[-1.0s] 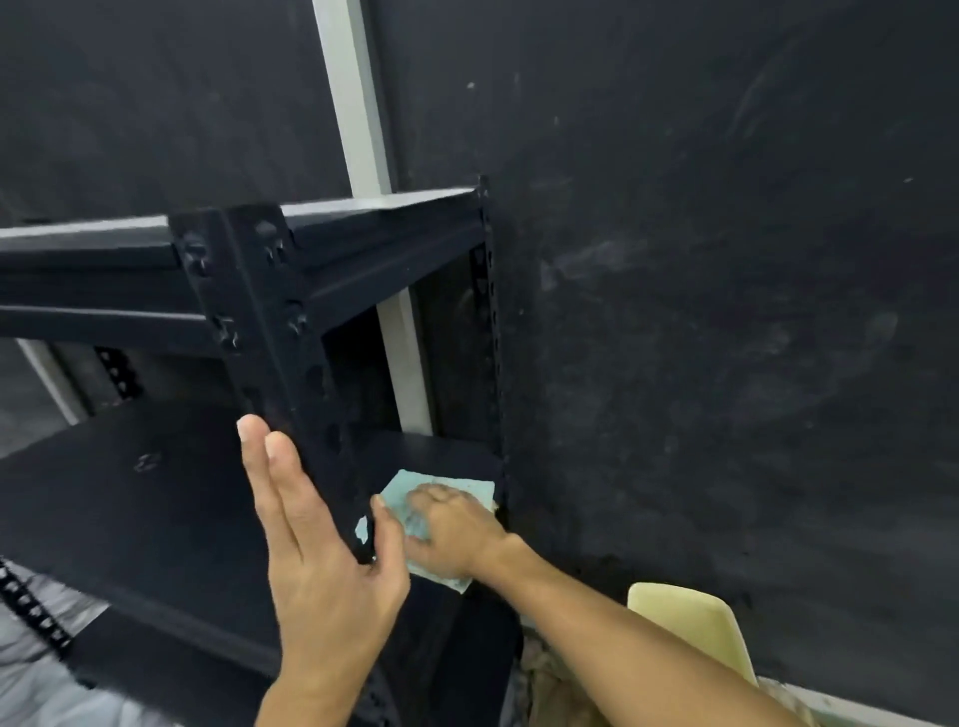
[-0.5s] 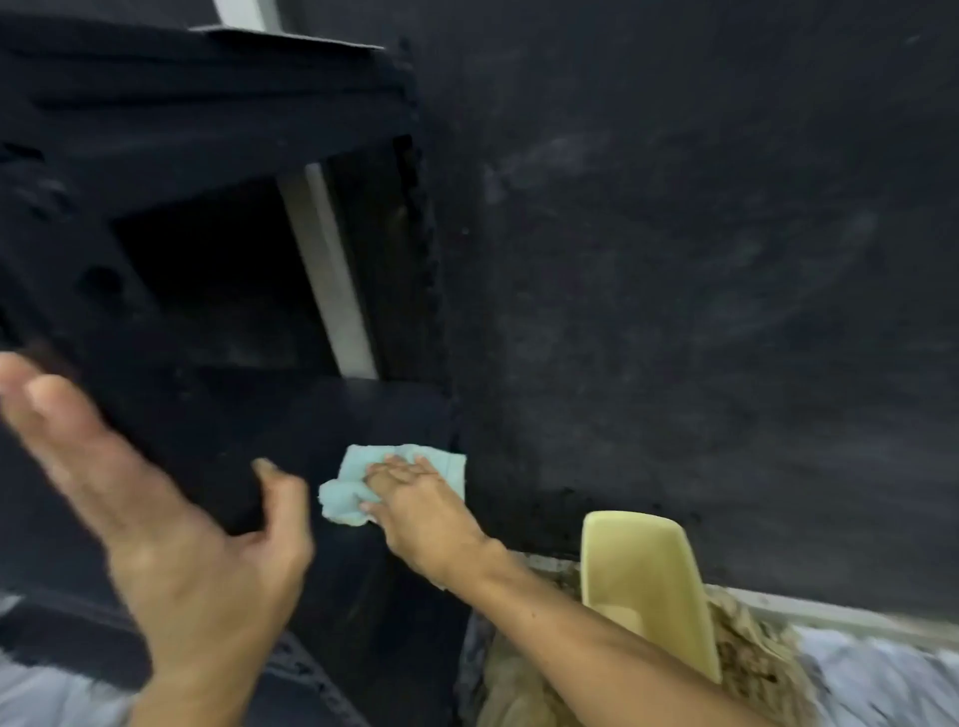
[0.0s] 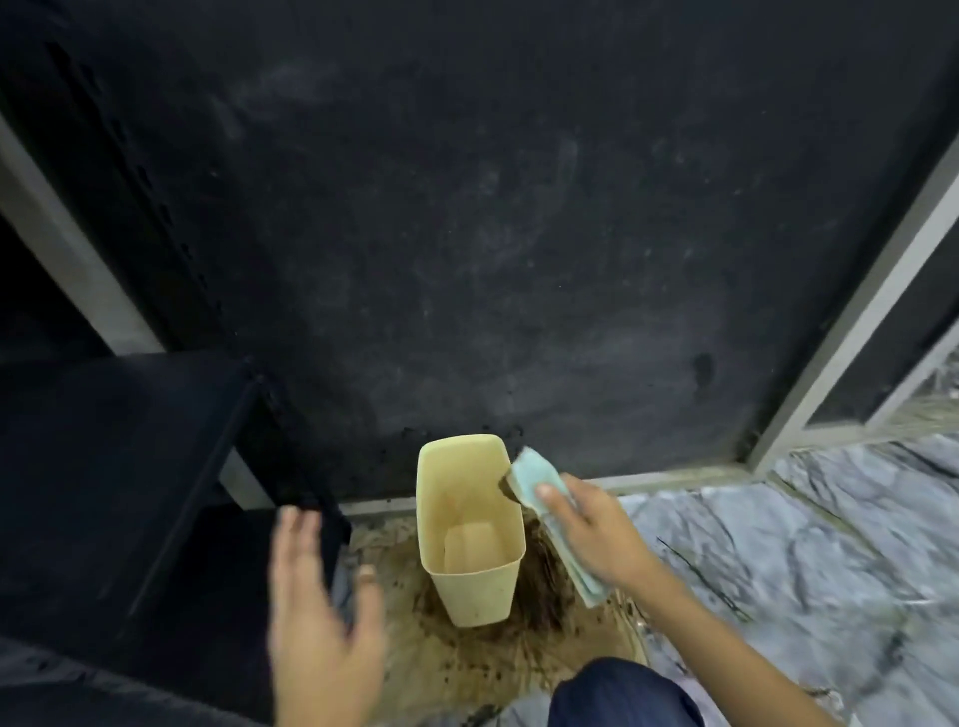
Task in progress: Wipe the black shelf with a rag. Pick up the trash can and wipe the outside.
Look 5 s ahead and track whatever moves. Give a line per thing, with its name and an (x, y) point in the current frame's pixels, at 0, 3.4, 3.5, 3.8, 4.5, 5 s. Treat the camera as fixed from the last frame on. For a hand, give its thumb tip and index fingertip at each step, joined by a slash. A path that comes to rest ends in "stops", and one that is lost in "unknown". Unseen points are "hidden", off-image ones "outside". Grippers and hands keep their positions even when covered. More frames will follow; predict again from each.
light blue rag: (551, 513) (497, 514) (469, 514) (510, 551) (513, 522) (536, 509)
pale yellow trash can: (470, 528) (483, 502) (485, 501) (474, 508) (486, 514) (492, 514)
left hand: (343, 564)/(299, 513) (456, 499)/(461, 519) (449, 491)/(462, 518) (437, 474)/(449, 498) (479, 540)/(464, 525) (484, 549)/(468, 526)
right hand: (541, 483)/(535, 497) (489, 512)/(493, 490) (455, 531)/(452, 498) (503, 566)/(502, 533) (512, 521)/(503, 496) (537, 503)/(538, 484)

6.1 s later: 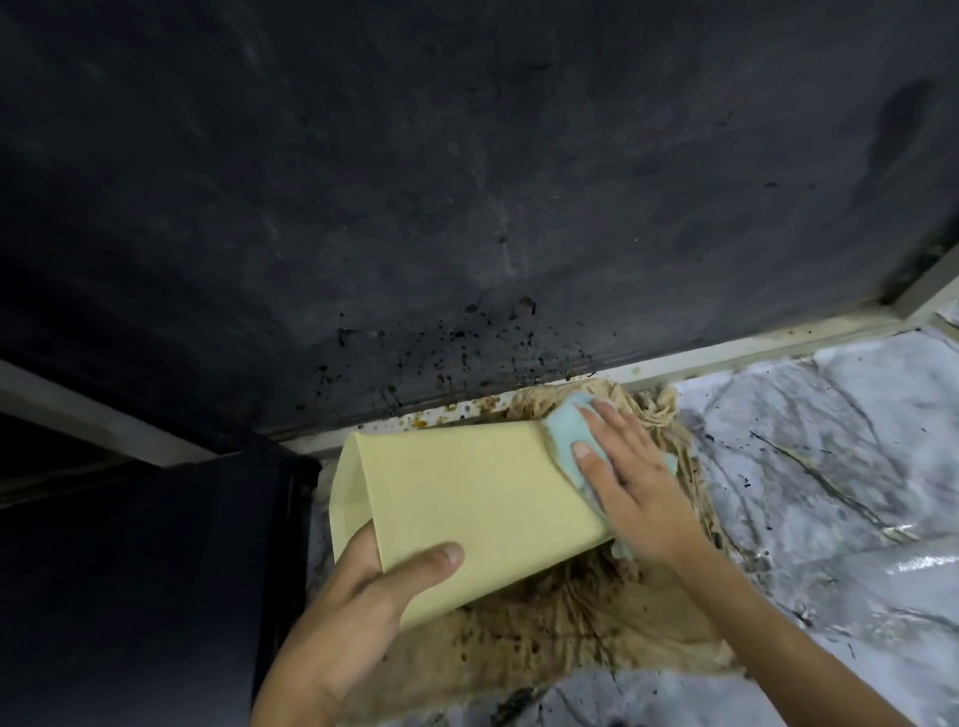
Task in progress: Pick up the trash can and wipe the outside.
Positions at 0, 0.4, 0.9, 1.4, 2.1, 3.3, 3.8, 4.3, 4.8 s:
light blue rag: (587, 447) (581, 446) (623, 506) (566, 501) (594, 494) (583, 443) (672, 432) (454, 434) (565, 428)
pale yellow trash can: (468, 513) (477, 517) (484, 533) (514, 500) (517, 515) (519, 532) (508, 496) (519, 525) (510, 509)
left hand: (465, 554)/(446, 510) (473, 611)/(468, 514) (430, 464)/(423, 476) (467, 523)/(450, 467) (472, 548)/(467, 485) (454, 521)/(455, 487) (463, 473)/(466, 471) (471, 495)/(473, 462) (470, 488)/(474, 474)
right hand: (585, 448)/(582, 404) (559, 462)/(549, 410) (630, 491)/(614, 451) (550, 508)/(540, 463) (559, 484)/(581, 441) (572, 443)/(575, 411) (689, 399)/(667, 418) (424, 423)/(404, 404) (527, 416)/(521, 380)

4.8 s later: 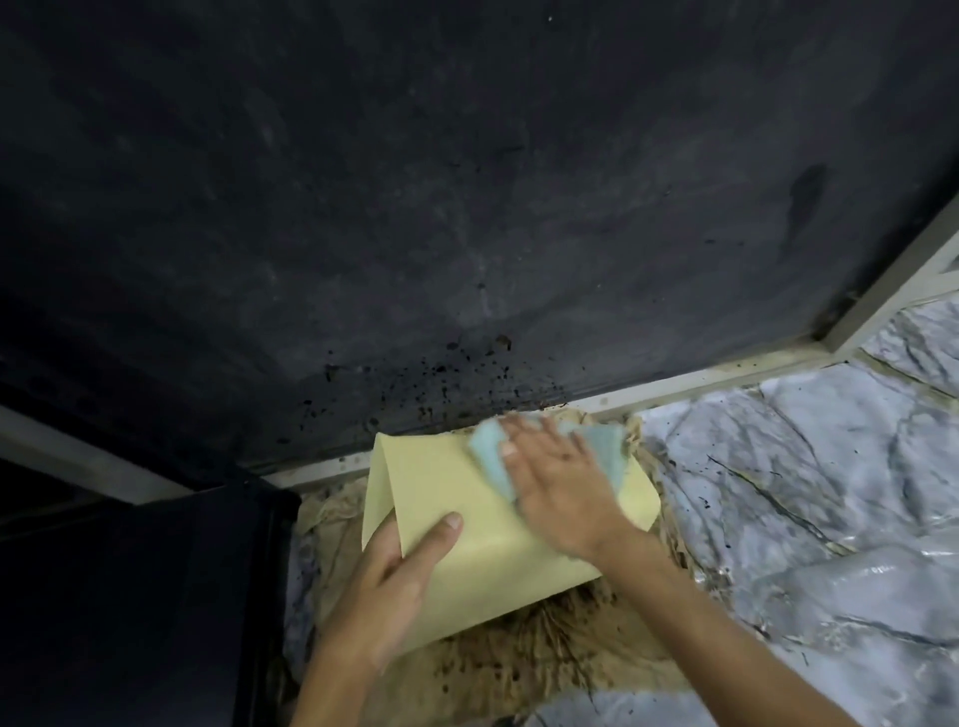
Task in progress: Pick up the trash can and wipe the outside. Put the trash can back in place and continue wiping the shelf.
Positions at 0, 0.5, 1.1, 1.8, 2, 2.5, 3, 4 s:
light blue rag: (539, 456) (578, 454) (569, 453) (620, 470) (625, 457) (606, 451) (607, 436) (149, 459)
pale yellow trash can: (491, 532) (490, 524) (477, 540) (499, 502) (433, 458) (428, 504) (415, 514) (278, 653)
left hand: (454, 513)/(458, 500) (454, 513)/(455, 492) (435, 510)/(438, 493) (446, 501)/(457, 469) (460, 502)/(473, 473) (426, 614)/(464, 583) (386, 614)/(437, 584) unknown
right hand: (505, 446)/(499, 412) (571, 447)/(574, 417) (552, 448)/(550, 416) (628, 457)/(630, 480) (639, 444)/(630, 458) (623, 434)/(600, 434) (628, 415)/(603, 439) (122, 427)/(140, 399)

